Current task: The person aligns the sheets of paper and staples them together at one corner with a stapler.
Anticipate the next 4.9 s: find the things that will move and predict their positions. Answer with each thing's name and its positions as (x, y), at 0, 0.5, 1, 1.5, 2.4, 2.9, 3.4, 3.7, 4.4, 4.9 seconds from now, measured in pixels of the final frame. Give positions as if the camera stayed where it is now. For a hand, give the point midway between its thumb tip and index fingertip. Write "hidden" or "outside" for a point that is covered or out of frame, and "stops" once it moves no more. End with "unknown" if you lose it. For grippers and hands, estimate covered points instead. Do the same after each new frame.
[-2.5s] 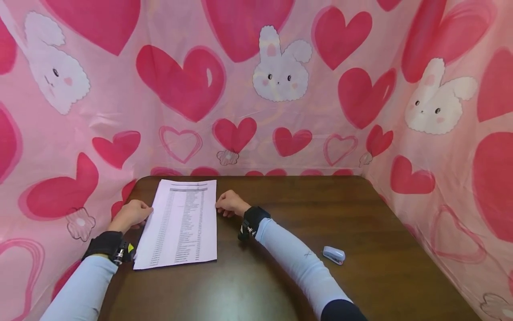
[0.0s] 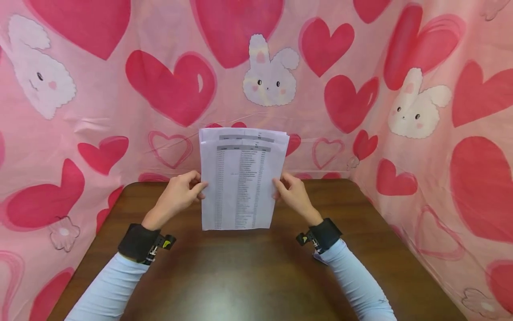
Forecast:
stack of printed paper sheets: (240, 179) (240, 190) (239, 192) (240, 194) (242, 189) (241, 189) (239, 191) (240, 203) (240, 244) (242, 245)
left hand: (200, 186) (201, 198) (204, 203) (209, 189) (210, 184) (208, 186) (203, 192) (202, 197) (206, 233) (207, 239)
right hand: (269, 182) (268, 196) (266, 202) (267, 196) (267, 191) (264, 194) (263, 195) (263, 199) (261, 235) (261, 238)

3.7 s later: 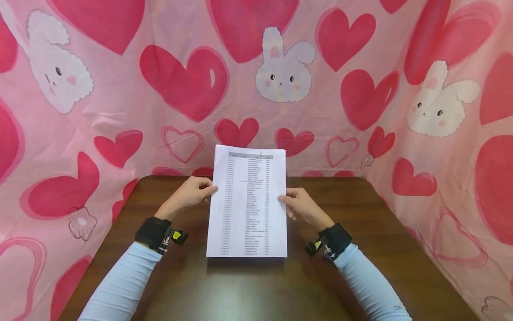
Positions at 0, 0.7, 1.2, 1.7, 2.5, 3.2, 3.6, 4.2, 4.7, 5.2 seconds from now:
stack of printed paper sheets: (248, 202) (248, 242) stops
small lavender stapler: (329, 257) (329, 257) (329, 257) (329, 257) (333, 252) (326, 242) (281, 215) (205, 195) (202, 209) (202, 213)
left hand: (211, 194) (215, 230) (215, 235) (218, 218) (321, 250) (314, 243) (273, 217) (196, 197) (190, 212) (192, 214)
right hand: (272, 198) (269, 234) (270, 238) (287, 240) (338, 258) (327, 247) (283, 220) (206, 198) (201, 210) (202, 213)

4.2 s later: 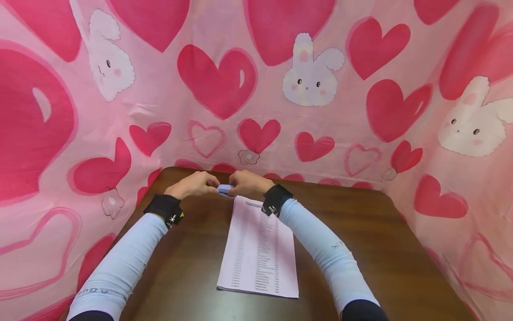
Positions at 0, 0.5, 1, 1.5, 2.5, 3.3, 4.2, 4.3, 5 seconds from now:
stack of printed paper sheets: (261, 244) (261, 244) (261, 244) (261, 246) (260, 248) (260, 252) (259, 259) (258, 259) (252, 263)
small lavender stapler: (225, 190) (220, 203) stops
left hand: (216, 192) (209, 205) (210, 208) (232, 211) (232, 223) (232, 209) (232, 216) (232, 215) (225, 222)
right hand: (225, 194) (219, 205) (219, 207) (239, 199) (242, 202) (239, 199) (237, 204) (237, 205) (232, 210)

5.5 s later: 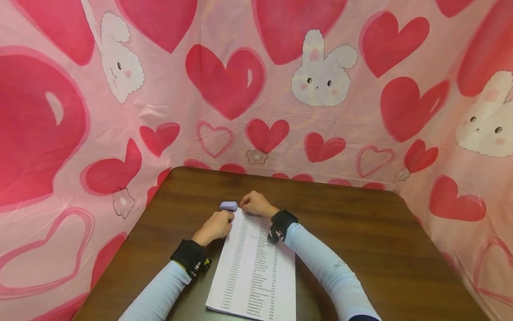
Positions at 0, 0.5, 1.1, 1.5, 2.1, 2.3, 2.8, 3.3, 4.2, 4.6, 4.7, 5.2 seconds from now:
small lavender stapler: (228, 206) (228, 206) (228, 206) (228, 206) (229, 207) (229, 207) (229, 207) (229, 207) (229, 206) (222, 203) (217, 203) (213, 208)
left hand: (228, 225) (227, 222) (222, 195) (228, 203) (228, 204) (227, 204) (225, 204) (225, 205) (221, 207) (214, 205) (210, 205) (218, 185)
right hand: (237, 210) (235, 208) (233, 202) (231, 203) (232, 206) (234, 206) (233, 206) (233, 209) (231, 203) (224, 205) (220, 205) (225, 195)

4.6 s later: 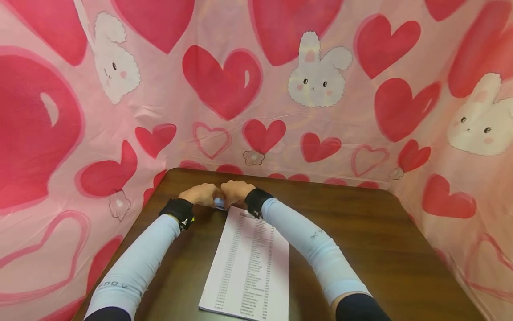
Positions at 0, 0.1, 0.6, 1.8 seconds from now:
left hand: (212, 206) (208, 206) (216, 186) unknown
right hand: (222, 205) (218, 206) (223, 195) unknown

